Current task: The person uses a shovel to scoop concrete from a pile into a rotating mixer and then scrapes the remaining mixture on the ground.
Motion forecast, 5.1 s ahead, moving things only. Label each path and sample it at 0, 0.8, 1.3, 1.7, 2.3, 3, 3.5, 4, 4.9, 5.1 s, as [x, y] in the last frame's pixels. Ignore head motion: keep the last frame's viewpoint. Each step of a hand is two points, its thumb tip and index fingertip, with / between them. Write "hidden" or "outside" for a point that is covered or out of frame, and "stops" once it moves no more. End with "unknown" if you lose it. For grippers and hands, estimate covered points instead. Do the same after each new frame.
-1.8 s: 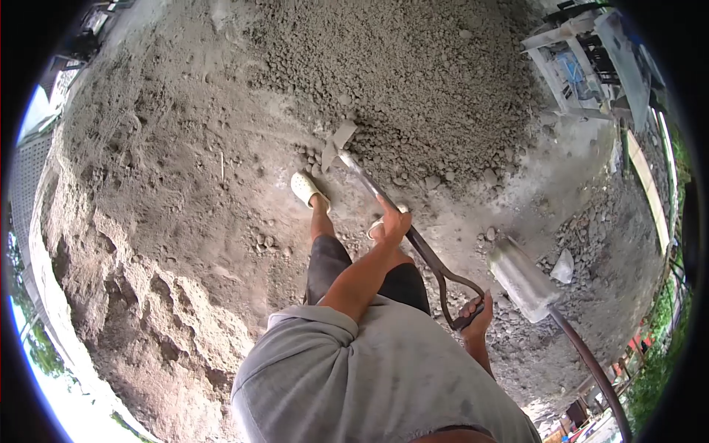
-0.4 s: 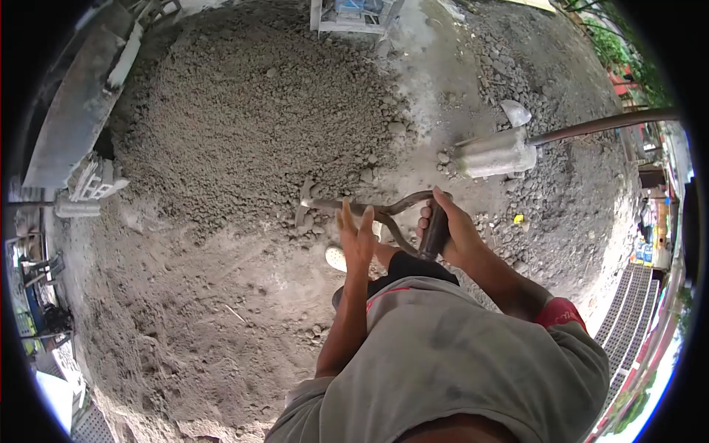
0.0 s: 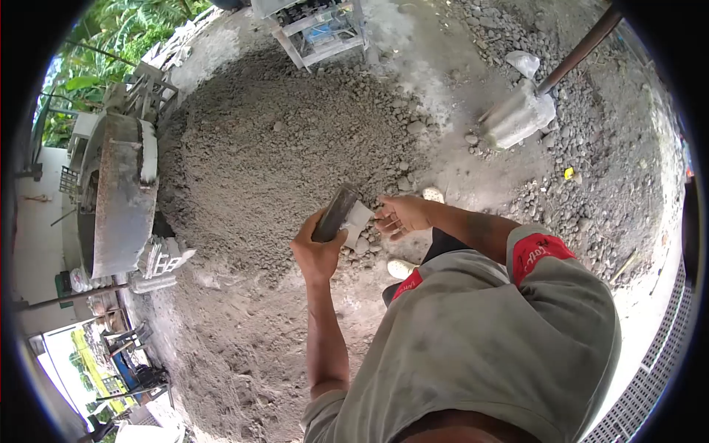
metal shovel with D-handle: [350, 215] [431, 46] [441, 78] [415, 68] [418, 85] [420, 129] [396, 221] [408, 124] [394, 179] [384, 239]
left hand: [342, 230]/[326, 208] [404, 40]/[397, 44] [422, 88]/[425, 90] [401, 97]/[405, 100] [423, 103]/[427, 105] [405, 161]/[403, 163] [360, 308]/[358, 311] [396, 159]/[396, 164] [367, 220]/[368, 224] [344, 295]/[347, 300]
right hand: [379, 204]/[374, 226] [425, 52]/[426, 55] [434, 95]/[440, 102] [407, 79]/[416, 82] [411, 105]/[419, 108] [419, 145]/[420, 148] [389, 248]/[399, 244] [398, 140]/[409, 136] [396, 191]/[399, 196] [385, 242]/[391, 248]

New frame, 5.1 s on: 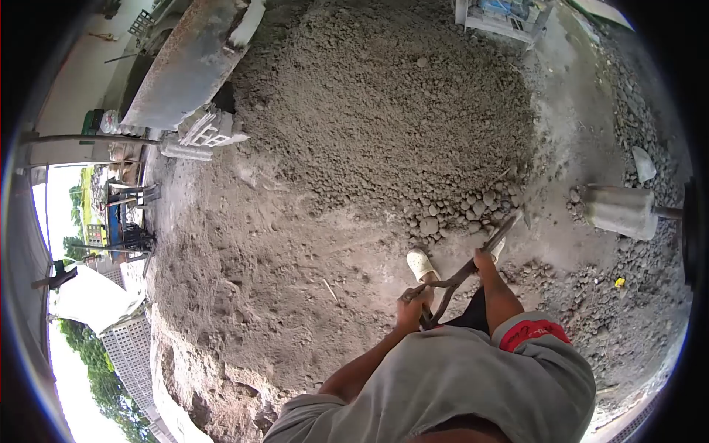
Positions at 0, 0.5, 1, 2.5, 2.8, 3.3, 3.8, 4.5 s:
metal shovel with D-handle: [487, 248] [463, 287] [461, 284] [368, 274] [415, 265] [396, 289] [415, 307] [602, 339]
left hand: [428, 288]/[427, 294] [384, 329]/[381, 338] [384, 337]/[387, 347] [287, 320]/[285, 324] [348, 309]/[346, 311] [317, 350]/[317, 353] [337, 353]/[334, 354] [524, 410]/[536, 377]
right hand: [476, 247]/[476, 255] [448, 281]/[457, 283] [437, 288]/[442, 289] [362, 269]/[362, 271] [419, 255]/[417, 255] [386, 287]/[387, 287] [404, 304]/[405, 305] [623, 298]/[618, 308]

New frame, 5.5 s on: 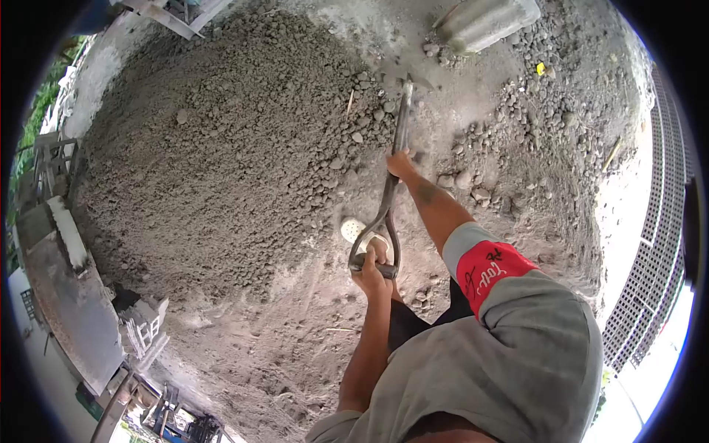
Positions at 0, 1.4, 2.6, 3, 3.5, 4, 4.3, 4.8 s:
metal shovel with D-handle: [397, 155] [386, 233] [391, 293] [445, 335] [450, 324] [415, 273] [421, 280] [434, 324]
left hand: [372, 248]/[369, 257] [328, 354]/[322, 362] [398, 413]/[403, 420] [500, 437]/[489, 434] [495, 397]/[496, 398] [457, 327]/[458, 328] [468, 336]/[466, 337] [495, 391]/[495, 393]
right hand: [386, 152]/[406, 150] [377, 211]/[390, 215] [378, 301]/[381, 299] [417, 296]/[420, 296] [452, 333]/[454, 332] [406, 265]/[409, 265] [415, 275]/[418, 276] [431, 334]/[434, 334]

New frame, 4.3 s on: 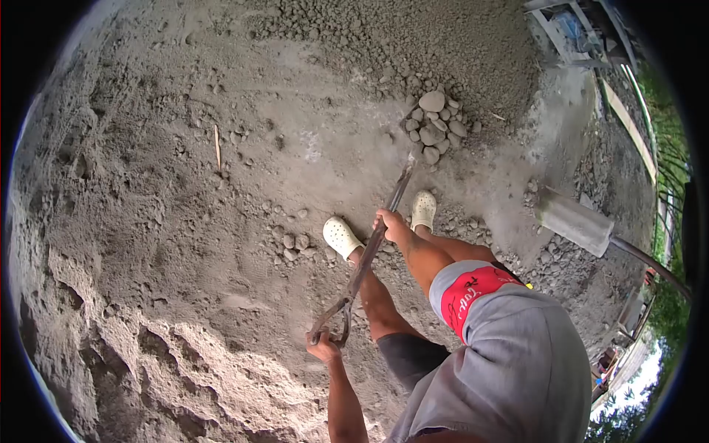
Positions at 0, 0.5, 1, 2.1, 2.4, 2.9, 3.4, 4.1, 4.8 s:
metal shovel with D-handle: [387, 217] [372, 256] [664, 174] [614, 119] [604, 53] hidden hidden hidden hidden
left hand: [325, 330]/[320, 329] [308, 434]/[305, 437] [636, 149]/[638, 144] [650, 145]/[655, 114] unknown
right hand: [377, 210]/[378, 214] [353, 262]/[358, 266] [664, 166]/[661, 167] [581, 104]/[585, 109] [550, 52]/[553, 59] outside unknown

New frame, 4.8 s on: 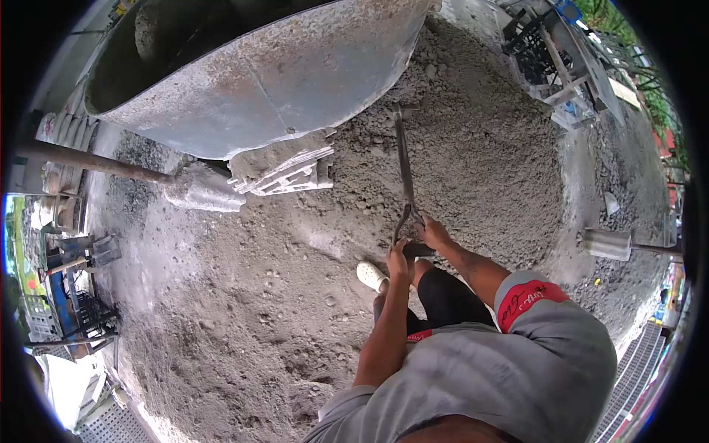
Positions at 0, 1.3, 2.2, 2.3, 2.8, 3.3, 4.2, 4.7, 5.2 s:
metal shovel with D-handle: [407, 177] [489, 114] [377, 198] [389, 183] [388, 129] [383, 197] [418, 189] [395, 231] [348, 216]
left hand: [401, 240]/[405, 240] [392, 194]/[385, 192] [344, 250]/[354, 259] [361, 232]/[375, 245] [357, 134]/[365, 146] [379, 258]/[382, 257] [340, 326]/[336, 324] [345, 369]/[341, 368] [315, 342]/[316, 345]
right hand: [414, 226]/[422, 219] [505, 95]/[507, 103] [357, 217]/[362, 227] [375, 216]/[379, 226] [392, 140]/[387, 146] [392, 250]/[396, 240] [418, 169]/[422, 174] [397, 198]/[401, 204] [339, 219]/[341, 219]

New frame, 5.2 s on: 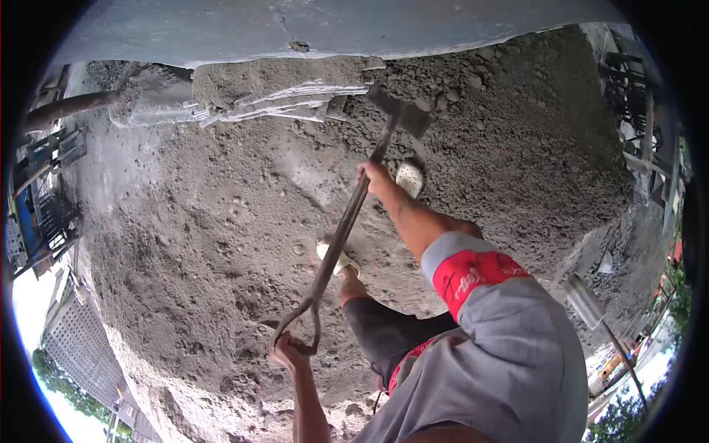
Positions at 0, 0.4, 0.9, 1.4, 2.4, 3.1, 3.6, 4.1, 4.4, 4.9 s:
metal shovel with D-handle: [359, 194] [387, 191] [582, 328] [320, 325] [494, 285] [327, 305] [400, 148] [508, 218] [595, 318] [330, 319]
left hand: [275, 352]/[276, 355] [293, 353]/[287, 352] [407, 409]/[402, 412] outside [346, 395]/[339, 395] [285, 429]/[287, 431] [326, 270]/[323, 270] [358, 363]/[353, 363] [450, 394]/[448, 396] [299, 418]/[298, 418]
right hand: [344, 185]/[347, 187] [383, 157]/[387, 159] [636, 245]/[631, 258] [310, 316]/[316, 317] [531, 200]/[536, 216] [313, 302]/[320, 307] [403, 111]/[405, 113] [510, 158]/[518, 169] [640, 234]/[636, 249] [325, 301]/[331, 304]

